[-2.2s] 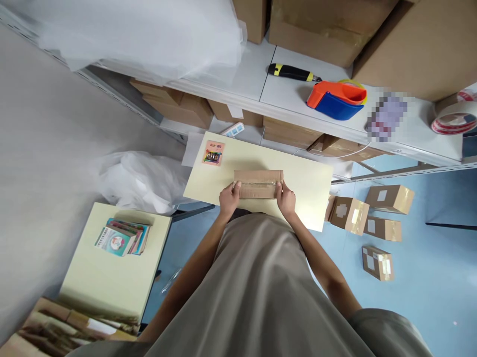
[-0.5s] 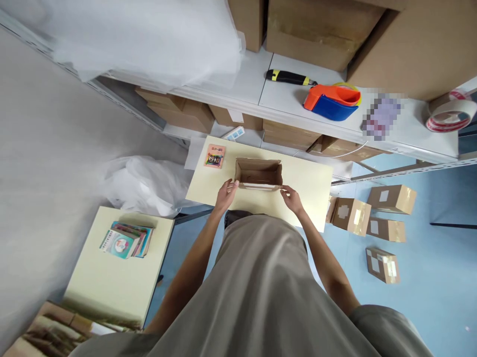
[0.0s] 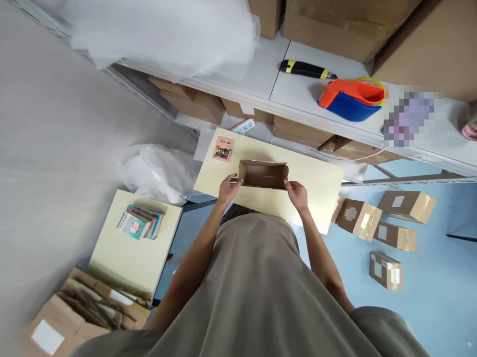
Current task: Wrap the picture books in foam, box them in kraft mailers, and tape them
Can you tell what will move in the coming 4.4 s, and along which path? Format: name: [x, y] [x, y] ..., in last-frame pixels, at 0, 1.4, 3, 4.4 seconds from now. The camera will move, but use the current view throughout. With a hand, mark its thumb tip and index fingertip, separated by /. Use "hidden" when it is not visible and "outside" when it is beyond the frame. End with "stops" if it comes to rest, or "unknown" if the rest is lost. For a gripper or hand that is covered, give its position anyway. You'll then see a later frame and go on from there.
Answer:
small pink picture book: [223, 149] [217, 146] [225, 145] [267, 142]
white foam wrapping sheet: [204, 145] [197, 139] [222, 141] [263, 136]
left hand: [242, 180]/[238, 175] [198, 149]/[198, 148] [224, 154]/[227, 154] [254, 153]/[262, 151]
right hand: [285, 179]/[285, 186] [208, 157]/[213, 153] unknown

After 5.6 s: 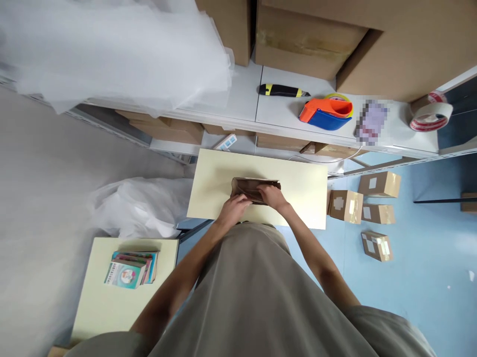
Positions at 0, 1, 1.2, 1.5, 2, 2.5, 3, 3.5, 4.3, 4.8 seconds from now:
small kraft cardboard box: [255, 190] [258, 192] [259, 193] [261, 195] [262, 191] [262, 193] [264, 192] [272, 196] stops
left hand: [247, 204]/[253, 205] [242, 201]/[238, 184] [243, 201]/[240, 185] [240, 202]/[242, 184] [249, 200]/[247, 183] [242, 192]/[244, 183] [246, 193]/[248, 184] [256, 196]/[257, 188] [253, 190]/[254, 188] [284, 156]/[287, 154]
right hand: [261, 191]/[255, 191] [261, 211]/[265, 199] [260, 208]/[266, 194] [262, 205]/[270, 193] [271, 201]/[276, 190] [278, 196]/[280, 187] [281, 194]/[282, 189] [290, 198]/[292, 194] [292, 195]/[292, 194] [317, 147]/[322, 134]

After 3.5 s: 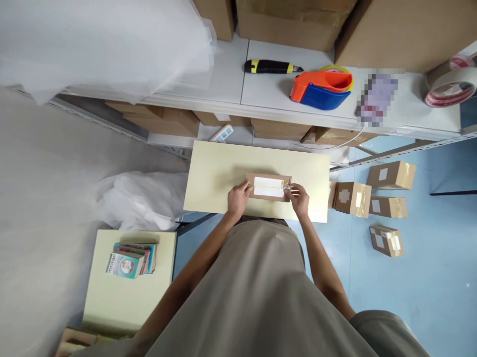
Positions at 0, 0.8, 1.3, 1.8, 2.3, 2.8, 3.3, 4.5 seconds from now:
orange and blue tape dispenser: [323, 88] [323, 88] [323, 88] [318, 92] [283, 171] [269, 191] [268, 201] [256, 196]
left hand: [251, 188]/[252, 179] [247, 182]/[248, 179] [273, 140]/[277, 139] [291, 135]/[298, 131] [273, 191]/[270, 186] [245, 190]/[251, 189] [251, 189]/[253, 191] [244, 180]/[246, 184]
right hand: [286, 189]/[289, 186] [288, 186]/[289, 186] [309, 129]/[316, 114] [309, 109]/[320, 96] [275, 183]/[278, 175] [262, 202]/[268, 193] [265, 211]/[273, 203] [250, 196]/[269, 199]

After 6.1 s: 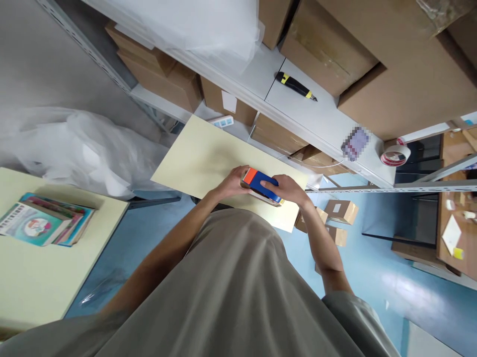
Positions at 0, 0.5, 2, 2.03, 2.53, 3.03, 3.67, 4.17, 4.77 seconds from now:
orange and blue tape dispenser: [262, 185] [257, 186] [276, 194] [277, 194] [275, 193] [298, 203] [296, 206] [303, 188] [316, 158]
left hand: [251, 190]/[255, 173] [252, 192]/[254, 177] [247, 180]/[252, 173] [248, 180]/[252, 173] [259, 185]/[260, 171] [258, 187]/[262, 173] [258, 187]/[262, 173] [256, 187]/[261, 174] [293, 172]/[311, 152]
right hand: [259, 181]/[272, 193] [251, 182]/[267, 192] [269, 189]/[278, 195] [270, 189]/[278, 195] [267, 191]/[277, 192] [288, 201]/[299, 209] [290, 205]/[297, 206] unknown

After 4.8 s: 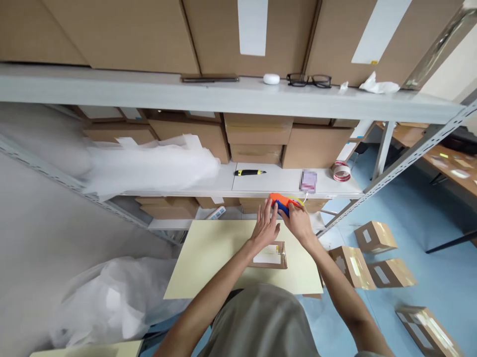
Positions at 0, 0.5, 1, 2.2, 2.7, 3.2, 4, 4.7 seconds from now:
orange and blue tape dispenser: [284, 204] [273, 179] [276, 186] [274, 264] [266, 318] outside [291, 355] [312, 279]
left hand: [276, 223]/[275, 203] [265, 207]/[263, 186] [264, 231]/[261, 213] [231, 272]/[226, 271] [251, 310]/[249, 300] outside outside [266, 281]/[266, 284]
right hand: [281, 209]/[286, 206] [272, 185]/[275, 178] [276, 196]/[279, 191] [270, 272]/[272, 272] [264, 326]/[272, 320] outside outside/[293, 340] [312, 286]/[311, 271]

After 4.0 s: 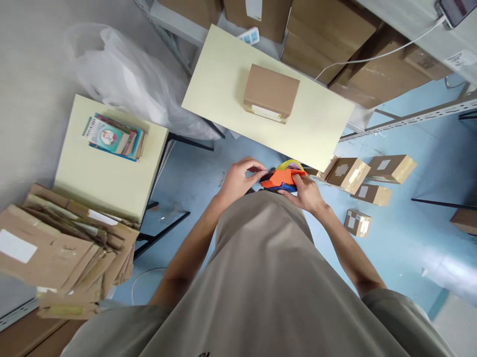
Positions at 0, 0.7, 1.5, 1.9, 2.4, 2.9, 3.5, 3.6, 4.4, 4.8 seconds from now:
small kraft cardboard box: [271, 94] [271, 94] [271, 94] [271, 94] [273, 89] [267, 89] [269, 89] [272, 88] [268, 80] [267, 84]
orange and blue tape dispenser: [283, 178] [322, 154] [315, 128] [315, 130] [313, 134] [291, 138] [319, 129] [314, 118] [266, 115] [272, 123]
left hand: [267, 171]/[266, 172] [278, 135]/[275, 137] [274, 114]/[271, 116] [270, 116]/[271, 118] [282, 103]/[279, 105] [271, 101]/[266, 105] [269, 103]/[262, 104] [269, 104]/[263, 102] [280, 85]/[268, 63] [287, 99]/[277, 80]
right hand: [277, 192]/[285, 176] [319, 158]/[324, 150] [309, 131]/[319, 128] [308, 135]/[318, 130] [307, 140]/[314, 134] [285, 144]/[290, 140] [310, 134]/[318, 130] [306, 124]/[314, 119] [268, 120]/[264, 119] [272, 128]/[269, 126]

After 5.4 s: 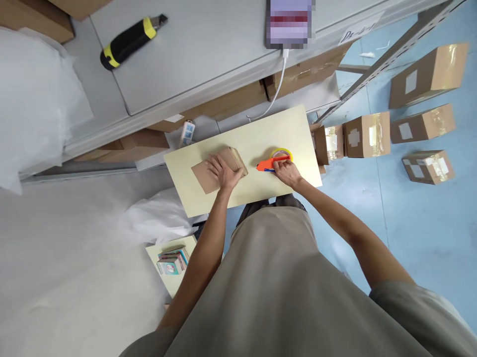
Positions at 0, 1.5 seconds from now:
small kraft cardboard box: [219, 171] [226, 177]
orange and blue tape dispenser: [274, 162] [289, 160]
left hand: [241, 171]/[219, 155] [246, 191]/[247, 171]
right hand: [273, 172]/[275, 162] [283, 171]/[287, 162]

